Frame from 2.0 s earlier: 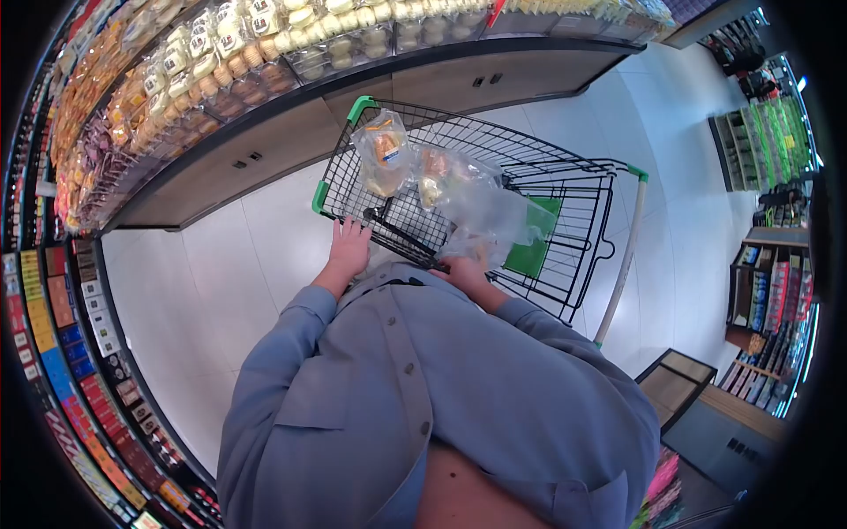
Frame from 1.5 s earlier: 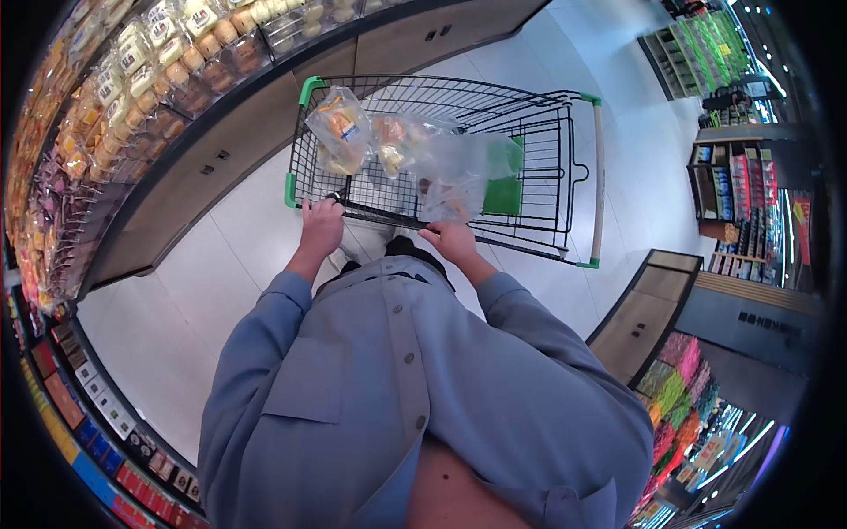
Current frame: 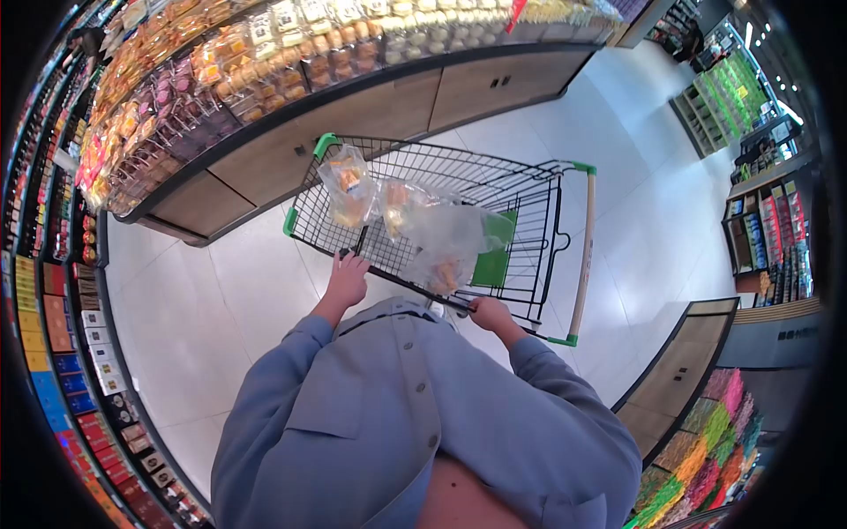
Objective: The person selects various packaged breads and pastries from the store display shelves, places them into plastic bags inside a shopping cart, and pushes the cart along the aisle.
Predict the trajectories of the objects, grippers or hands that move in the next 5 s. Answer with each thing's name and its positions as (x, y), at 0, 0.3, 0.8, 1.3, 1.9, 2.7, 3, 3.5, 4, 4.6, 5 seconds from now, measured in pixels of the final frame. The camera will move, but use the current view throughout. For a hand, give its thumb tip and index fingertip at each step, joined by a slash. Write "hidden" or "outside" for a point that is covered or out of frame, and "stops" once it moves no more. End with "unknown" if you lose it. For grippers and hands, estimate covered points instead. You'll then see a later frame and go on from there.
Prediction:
wire shopping cart with green trim: (437, 227) (433, 223) (413, 219) (398, 218) (383, 208) (363, 231) stops
clear plastic bag of assorted pastries: (441, 271) (441, 271) (441, 271) (441, 271) (441, 271) (441, 271) (324, 254) (337, 258) (320, 226) (273, 184) (279, 186)
left hand: (359, 281)/(367, 265) (320, 277)/(329, 248) (290, 273)/(298, 245) (281, 262)/(289, 231) (265, 243)/(273, 210) (238, 239)/(249, 208) (240, 235)/(251, 209) (246, 224)/(252, 211) (278, 212)/(290, 204) (272, 163)/(277, 165) (269, 192)/(263, 188)
right hand: (472, 313)/(471, 311) (452, 313)/(455, 309) (420, 316)/(420, 299) (414, 306)/(411, 300) (386, 290)/(384, 289) (324, 314)/(342, 305) (319, 267)/(334, 270) (345, 259)/(348, 262) (326, 232)/(327, 241) (262, 195)/(257, 203) (274, 193)/(269, 195)

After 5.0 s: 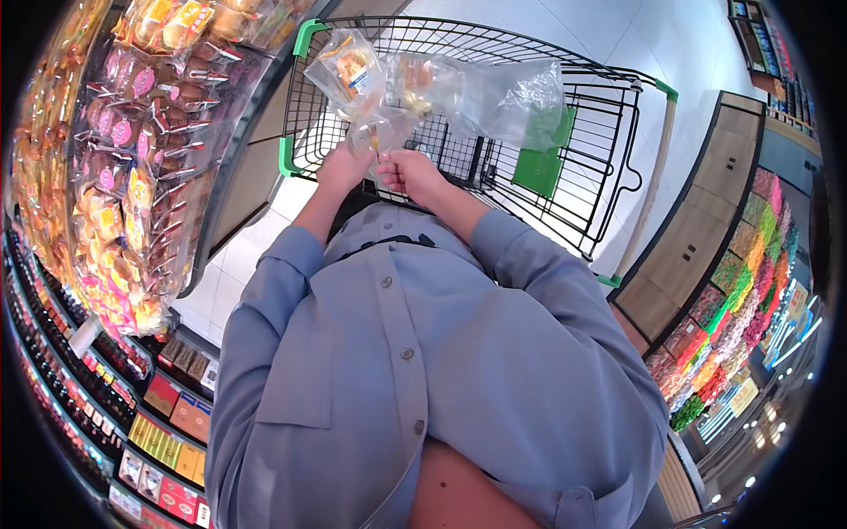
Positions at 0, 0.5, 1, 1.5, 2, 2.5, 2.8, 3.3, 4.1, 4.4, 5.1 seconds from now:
clear plastic bag of assorted pastries: (377, 136) (365, 146) (361, 149) (358, 151) (352, 144) (363, 150) (361, 148) (361, 136) stops
orange mini sandwich packet: hidden (357, 149) (347, 148) (352, 151) (345, 149) (289, 185) (275, 196) (259, 181) (275, 180) (342, 243) (276, 264)
small clear-wrapped golden cake: hidden hidden hidden hidden hidden hidden hidden hidden (317, 144) (391, 176) (353, 229)
left hand: (370, 152)/(346, 148) (323, 122)/(322, 121) (332, 134)/(323, 134) (315, 138)/(310, 134) (325, 142)/(330, 125) (273, 182)/(288, 169) (267, 196)/(276, 186) (250, 182)/(262, 169) (254, 184)/(282, 161) (329, 263)/(348, 218) (260, 277)/(289, 239)
right hand: (389, 154)/(381, 160) (413, 168)/(405, 173) (355, 174)/(355, 171) (361, 146)/(362, 139) (377, 131)/(385, 136) (359, 162)/(359, 159) (344, 140)/(352, 134) (348, 134)/(353, 126) (350, 152)/(352, 160) (404, 161)/(366, 173) (387, 167)/(317, 180)

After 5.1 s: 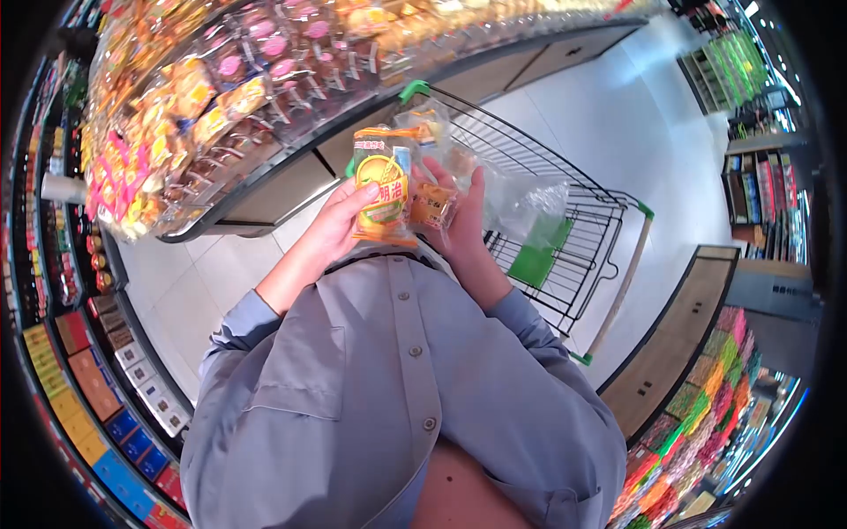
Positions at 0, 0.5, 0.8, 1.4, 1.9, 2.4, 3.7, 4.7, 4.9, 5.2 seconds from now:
orange mini sandwich packet: (383, 186) (211, 182) (186, 196) (192, 164) (185, 32) outside hidden hidden hidden hidden
small clear-wrapped golden cake: (431, 205) (302, 202) (269, 199) (266, 163) (272, 33) hidden (233, 118) (201, 127) stops
left hand: (372, 183)/(397, 179) (211, 215)/(219, 173) (179, 225)/(197, 193) (160, 186)/(186, 154) (159, 52)/(169, 47) outside (193, 107)/(204, 106) (177, 115)/(170, 95) (179, 121)/(179, 94) (180, 118)/(178, 81)
right hand: (479, 167)/(425, 160) (276, 162)/(258, 165) (230, 171)/(228, 169) (231, 131)/(233, 137) (226, 6)/(234, 12) outside (212, 56)/(211, 69) (187, 124)/(201, 117) (199, 109)/(211, 115) (208, 106)/(216, 111)

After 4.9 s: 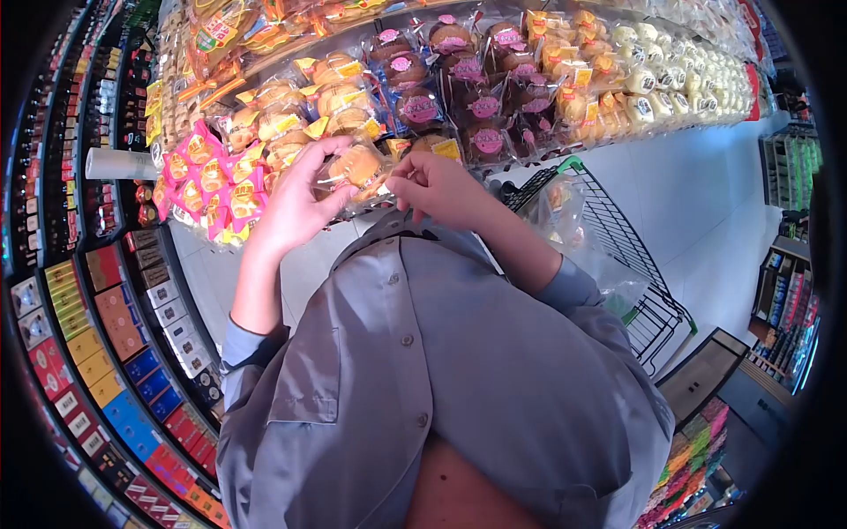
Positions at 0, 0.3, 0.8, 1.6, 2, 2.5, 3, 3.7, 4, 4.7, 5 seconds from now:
clear plastic bag of assorted pastries: (532, 250) (532, 250) (532, 250) (532, 250) (543, 254) (593, 256) (561, 245) (560, 235) (559, 237) (569, 239) (550, 245)
small clear-wrapped golden cake: (356, 169) (354, 164) (371, 158) (311, 170) stops
left hand: (349, 187)/(347, 141) (349, 180)/(351, 125) (361, 188)/(361, 133) (346, 268)/(353, 249) (420, 265)/(433, 248) (558, 274)/(575, 262) (539, 259)/(538, 258) (524, 253)/(532, 246) (529, 258)/(534, 244) (557, 273)/(564, 254) (543, 282)/(539, 266)
right hand: (389, 188)/(397, 190) (400, 184)/(404, 185) (426, 191)/(423, 191) (522, 300)/(535, 298) (530, 287)/(532, 285) (569, 270)/(567, 266) (533, 233)/(529, 235) unknown

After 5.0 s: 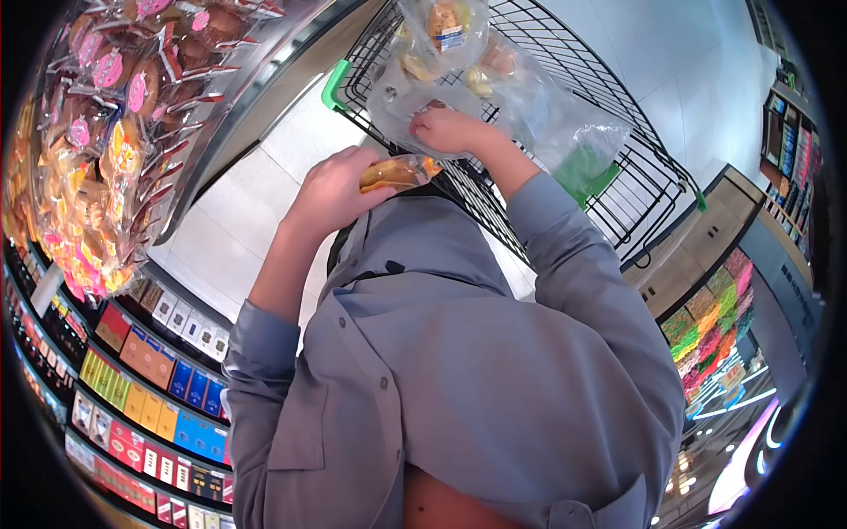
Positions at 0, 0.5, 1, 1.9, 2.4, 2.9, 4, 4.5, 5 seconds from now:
clear plastic bag of assorted pastries: (417, 112) (418, 94) (415, 80) (443, 70) stops
orange mini sandwich packet: (396, 173) (340, 203) (341, 182) (219, 208) (146, 251) (118, 239) (40, 171) hidden hidden
wrapped chocolate cake with pink label: hidden hidden hidden (464, 46) (412, 62) (218, 289) (87, 161) hidden hidden
left hand: (387, 189)/(375, 165) (346, 219)/(334, 214) (339, 196)/(341, 191) (203, 215)/(216, 193) (150, 262)/(135, 226) (124, 285)/(112, 232) (31, 220)/(43, 186) unknown
right hand: (420, 134)/(419, 136) (389, 93)/(392, 91) (422, 109)/(430, 106) (466, 72)/(472, 77) (462, 20)/(451, 26) (159, 245)/(173, 237) (51, 126)/(65, 139) unknown

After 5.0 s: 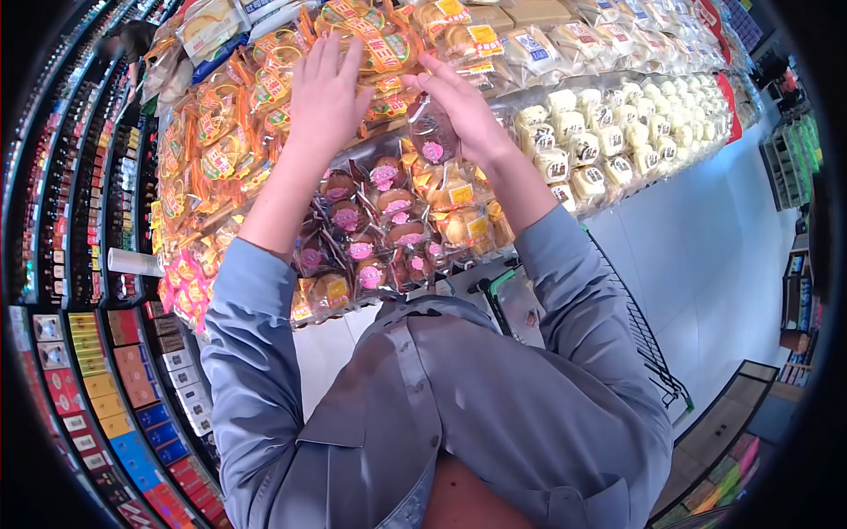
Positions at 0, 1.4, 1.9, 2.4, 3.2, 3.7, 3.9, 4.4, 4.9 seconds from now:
clear plastic bag of assorted pastries: (520, 331) (520, 331) (520, 331) (520, 331) hidden hidden hidden (537, 315) (543, 321)
wrapped chocolate cake with pink label: (433, 135) (352, 288) (329, 335) (334, 366) (326, 316) (313, 291) (316, 286) stops
left hand: (368, 82)/(358, 36) (333, 293)/(343, 272) (320, 361)/(290, 326) (317, 376)/(318, 352) (327, 334)/(314, 317) (317, 301)/(281, 277) (320, 297)/(287, 273) (396, 318)/(393, 298) (533, 333)/(531, 322)
right hand: (424, 77)/(424, 59) (375, 266)/(363, 260) (352, 332)/(340, 311) (345, 354)/(334, 342) (338, 322)/(340, 284) (343, 283)/(339, 261) (389, 303)/(379, 293) (527, 323)/(526, 324) (503, 325)/(501, 311)

